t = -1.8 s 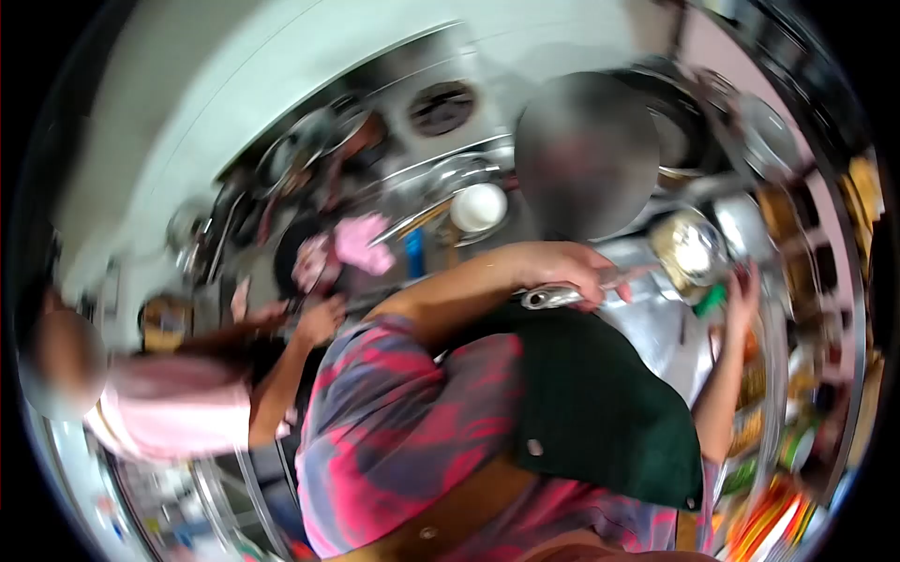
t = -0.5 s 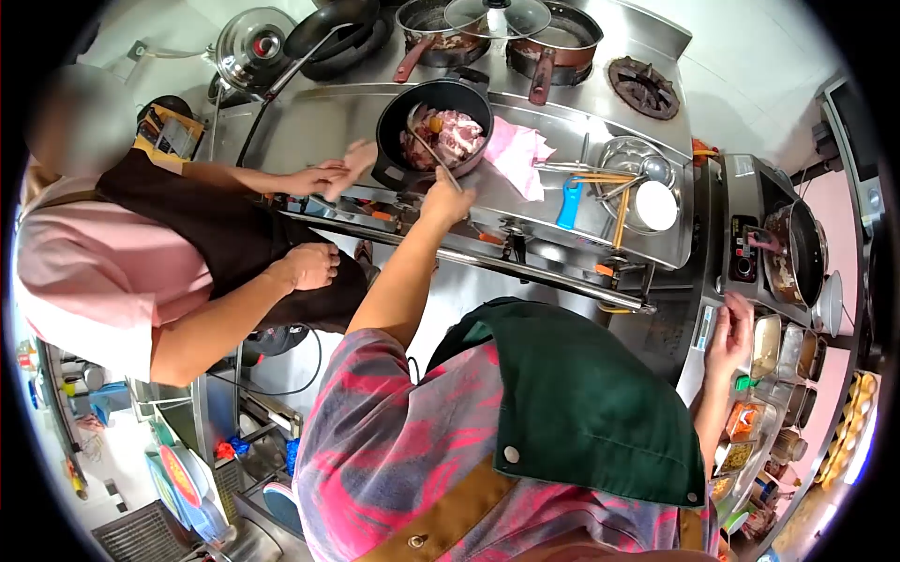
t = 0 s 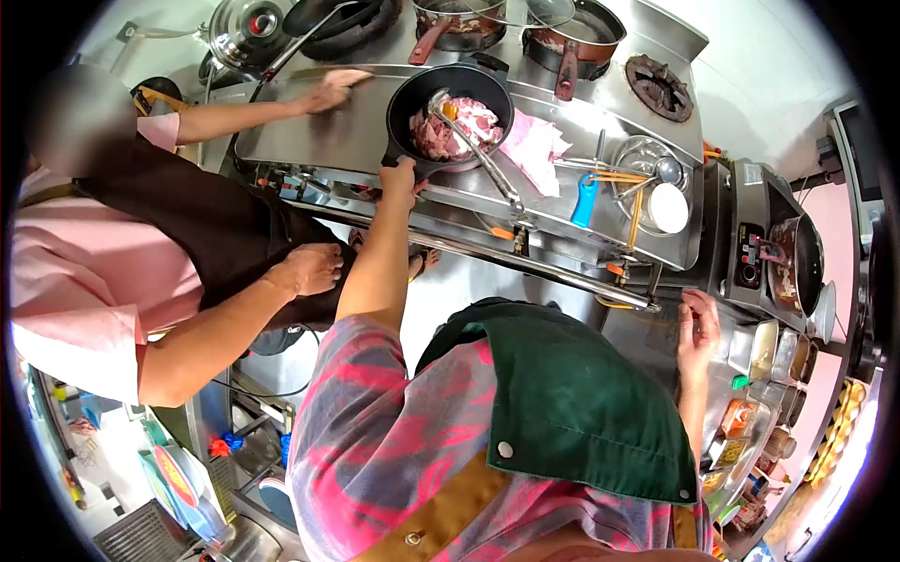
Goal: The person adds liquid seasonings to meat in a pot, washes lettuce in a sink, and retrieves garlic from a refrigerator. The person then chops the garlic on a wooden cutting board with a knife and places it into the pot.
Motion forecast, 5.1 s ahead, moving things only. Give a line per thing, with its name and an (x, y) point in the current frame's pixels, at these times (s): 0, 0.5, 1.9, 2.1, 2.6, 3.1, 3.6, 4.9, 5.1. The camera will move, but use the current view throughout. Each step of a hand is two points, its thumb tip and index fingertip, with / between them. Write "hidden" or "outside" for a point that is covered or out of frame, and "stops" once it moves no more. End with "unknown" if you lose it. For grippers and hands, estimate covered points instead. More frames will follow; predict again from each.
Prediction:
steel ladle: (475, 150) (475, 150) (475, 150) (475, 150) (475, 150) (475, 150) (475, 150) (503, 159) (546, 109)
black two-handled pot of meat: (450, 118) (487, 133) stops
large soy sauce jug with red label and white neck: hidden hidden hidden hidden (425, 318) (410, 310) (417, 289) (445, 242) (452, 235)
orange jug cap: hidden hidden hidden hidden (441, 297) (429, 300) (441, 275) (543, 194) (550, 189)
left hand: (415, 159)/(403, 163) (427, 178)/(431, 178) (272, 191)/(288, 193) (326, 213)/(331, 213) (430, 328)/(422, 331) (414, 337)/(397, 338) (410, 308)/(387, 310) (438, 248)/(436, 266) (451, 240)/(439, 256)
right hand: (688, 305)/(688, 298) (650, 265)/(648, 257) (546, 357)/(547, 363) (547, 337)/(548, 341) (468, 303)/(463, 277) (422, 325)/(445, 284) (464, 285)/(439, 280) (536, 199)/(523, 189) (572, 124)/(567, 111)

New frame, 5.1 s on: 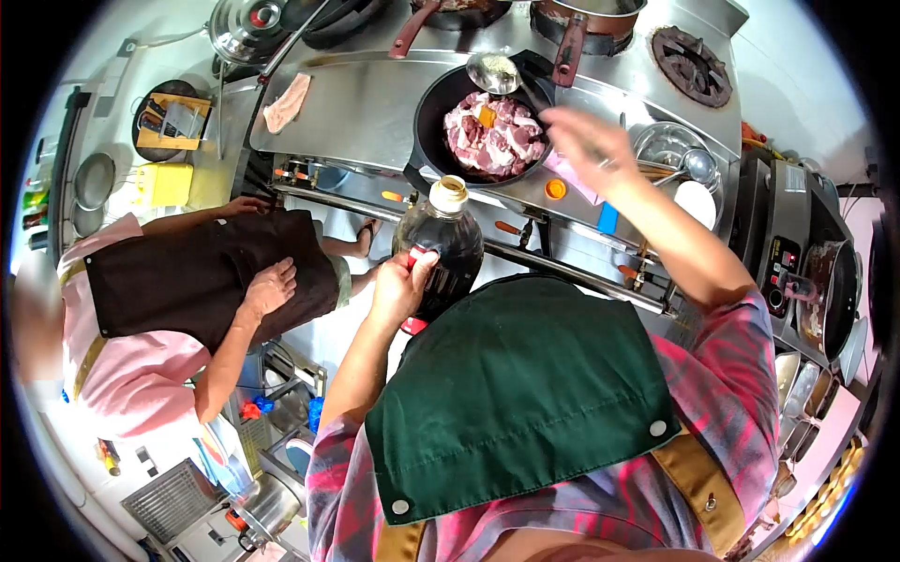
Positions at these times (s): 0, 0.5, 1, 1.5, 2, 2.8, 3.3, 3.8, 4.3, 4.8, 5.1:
steel ladle: (541, 107) (584, 141) (589, 144) (590, 145) (594, 146) (597, 145) (589, 144) (542, 141) (533, 149) stops
large soy sauce jug with red label and white neck: (437, 250) (443, 239) (441, 249) (441, 249) (438, 249) (434, 252) (444, 244) (439, 230) (433, 265) (405, 322) (392, 350)
orange jug cap: (555, 188) (555, 188) (555, 188) (555, 188) (555, 188) (555, 188) (555, 188) (555, 188) (555, 188) (546, 196) (408, 295)
left hand: (434, 258)/(425, 270) (450, 221)/(426, 241) (457, 214)/(425, 232) (460, 214)/(425, 236) (462, 206)/(422, 232) (453, 211)/(417, 232) (450, 219)/(426, 239) (433, 237)/(420, 261) (425, 283)/(422, 298) (393, 341)/(400, 352) (388, 363)/(396, 372)
right hand: (557, 136)/(551, 120) (619, 143)/(612, 139) (620, 151)/(617, 149) (619, 151)/(616, 151) (621, 149)/(617, 151) (628, 147)/(623, 146) (623, 146)/(617, 144) (579, 189)/(572, 179) (590, 171)/(576, 147) (542, 203)/(542, 186) (416, 314)/(403, 287)

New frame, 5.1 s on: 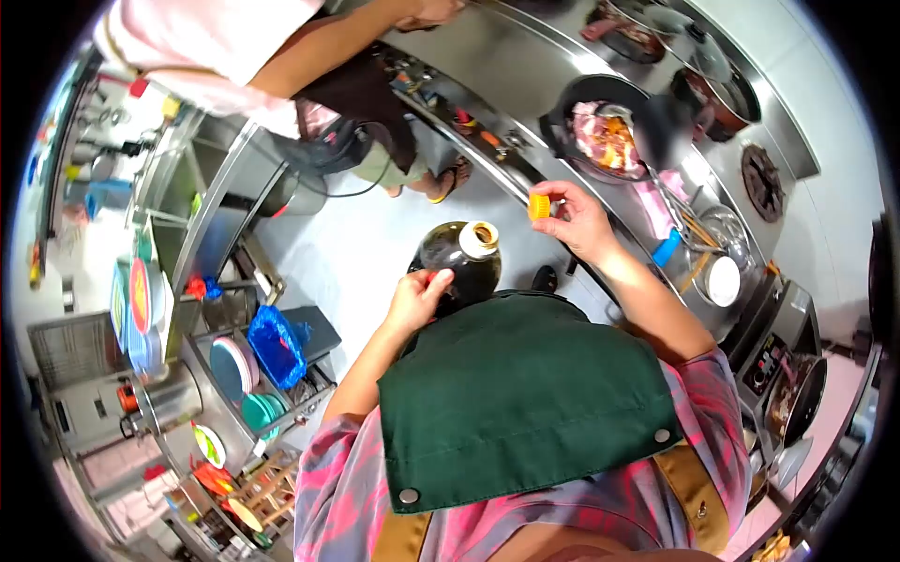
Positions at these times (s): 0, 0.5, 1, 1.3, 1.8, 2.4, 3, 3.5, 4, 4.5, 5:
large soy sauce jug with red label and white neck: (456, 263) (392, 306) (397, 286) (429, 263) (490, 205) hidden hidden hidden hidden hidden hidden
orange jug cap: (539, 207) (412, 277) (429, 266) (469, 245) hidden hidden hidden hidden hidden hidden hidden
dark soy sauce bottle with red and yellow label: hidden hidden hidden hidden hidden hidden hidden (440, 182) (425, 209) (400, 232) (445, 247)
small gold bottle cap: hidden hidden hidden hidden hidden hidden hidden hidden (453, 186) (435, 226) (475, 242)
left hand: (448, 273)/(442, 290) (403, 302)/(398, 323) (403, 292)/(396, 304) (441, 270)/(429, 278) (498, 218)/(488, 210) (503, 174)/(496, 170) (468, 123)/(466, 125) (447, 187)/(442, 188) (444, 214)/(432, 210) (419, 246)/(408, 226) (461, 261)/(450, 234)
right hand: (535, 228)/(538, 197) (437, 280)/(398, 271) (438, 280)/(431, 255) (465, 259)/(479, 239) (535, 294)/(541, 295) (521, 296)/(520, 298) (532, 297)/(532, 300) (497, 245)/(498, 243) (453, 192)/(463, 178) (442, 243)/(443, 220) (487, 261)/(484, 236)

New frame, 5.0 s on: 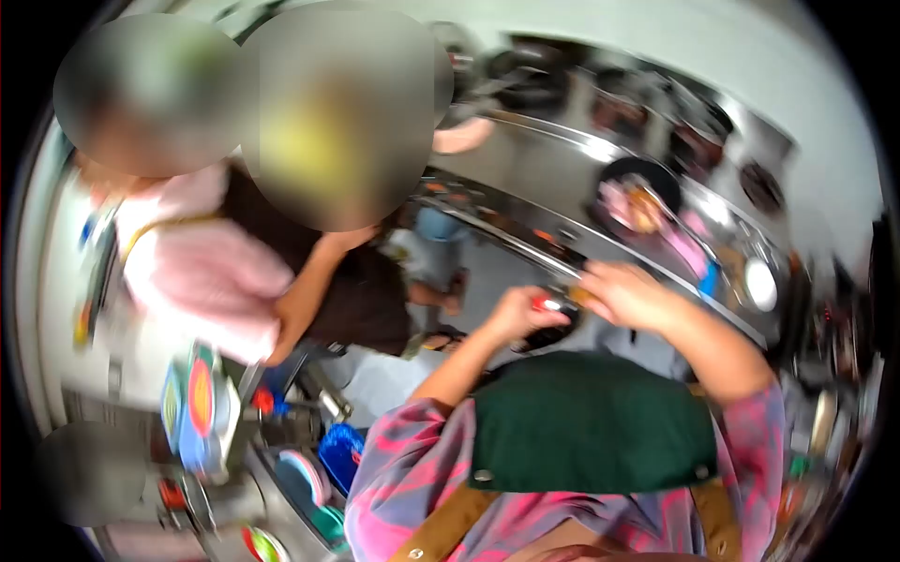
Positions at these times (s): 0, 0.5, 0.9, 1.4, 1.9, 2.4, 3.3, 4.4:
steel ladle: (672, 219) (672, 219) (672, 219) (668, 199) (691, 173) (701, 180) (702, 180) (708, 185)
dark soy sauce bottle with red and yellow label: (548, 318) (564, 250) (576, 215) (576, 197) (574, 185) (578, 190) (576, 190) (588, 189)
small gold bottle cap: (579, 295) (687, 267) (682, 251) (685, 245) stops
left hand: (564, 323)/(548, 307) (551, 238)/(548, 247) (562, 199)/(559, 210) (581, 180)/(566, 183) (595, 168)/(573, 168) (606, 176)/(592, 166) (607, 176)/(586, 172) (621, 179)/(592, 175)
right hand: (591, 308)/(584, 289) (681, 274)/(688, 269) (679, 259)/(685, 251) (688, 232)/(683, 218) (728, 180)/(721, 177) (728, 190)/(724, 188) stops

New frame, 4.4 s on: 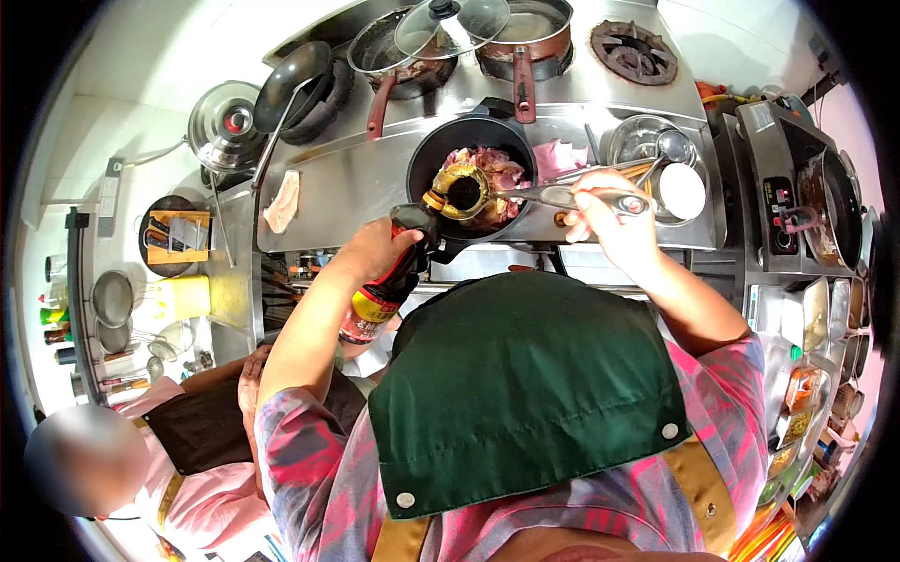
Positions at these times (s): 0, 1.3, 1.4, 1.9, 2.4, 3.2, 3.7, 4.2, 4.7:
steel ladle: (537, 195) (530, 195) (523, 198) (516, 178) stops
dark soy sauce bottle with red and yellow label: (390, 274) (398, 289) (402, 295) (425, 319) (428, 345) (409, 400) (410, 415) (409, 422) (412, 409)
small gold bottle cap: (560, 219) (560, 219) (560, 219) (560, 219) (497, 299) (385, 426) (386, 433) (385, 449) (389, 421)
left hand: (421, 232)/(390, 239) (394, 279)/(379, 292) (399, 289)/(384, 297) (429, 326)/(421, 336) (431, 366)/(424, 371) (394, 421)/(406, 423) (394, 434)/(405, 434) (372, 438)/(392, 439) (379, 412)/(400, 416)
right hand: (581, 201)/(574, 190) (575, 242)/(566, 232) (577, 245)/(566, 239) (581, 214)/(562, 197) (558, 225)/(551, 220) (400, 420)/(382, 426) (396, 434)/(380, 432) (395, 441)/(387, 447) (401, 430)/(385, 411)

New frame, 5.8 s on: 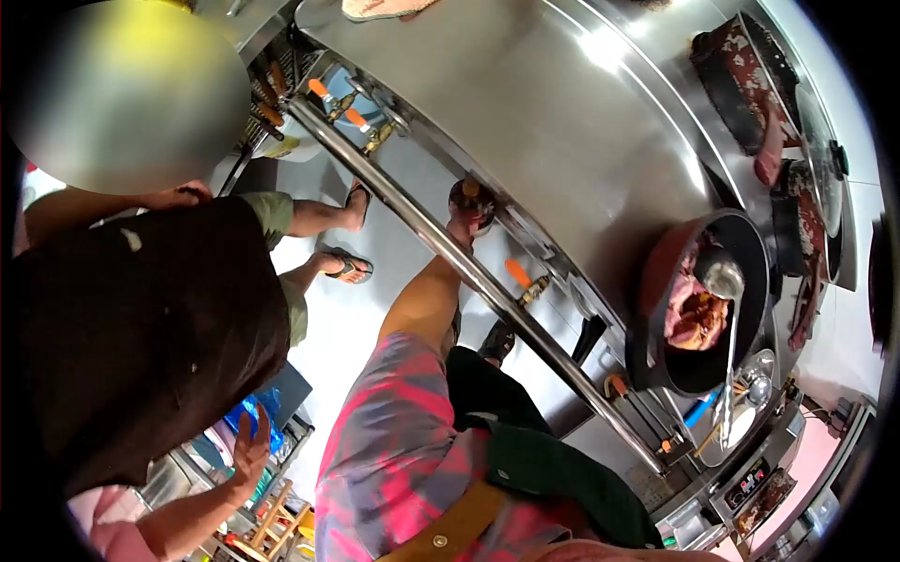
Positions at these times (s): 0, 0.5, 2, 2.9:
left hand: (466, 199)/(484, 199) (483, 242)/(482, 245) unknown
right hand: (578, 455)/(586, 440) (563, 415)/(568, 404) (223, 511)/(214, 494) (78, 356)/(73, 337)

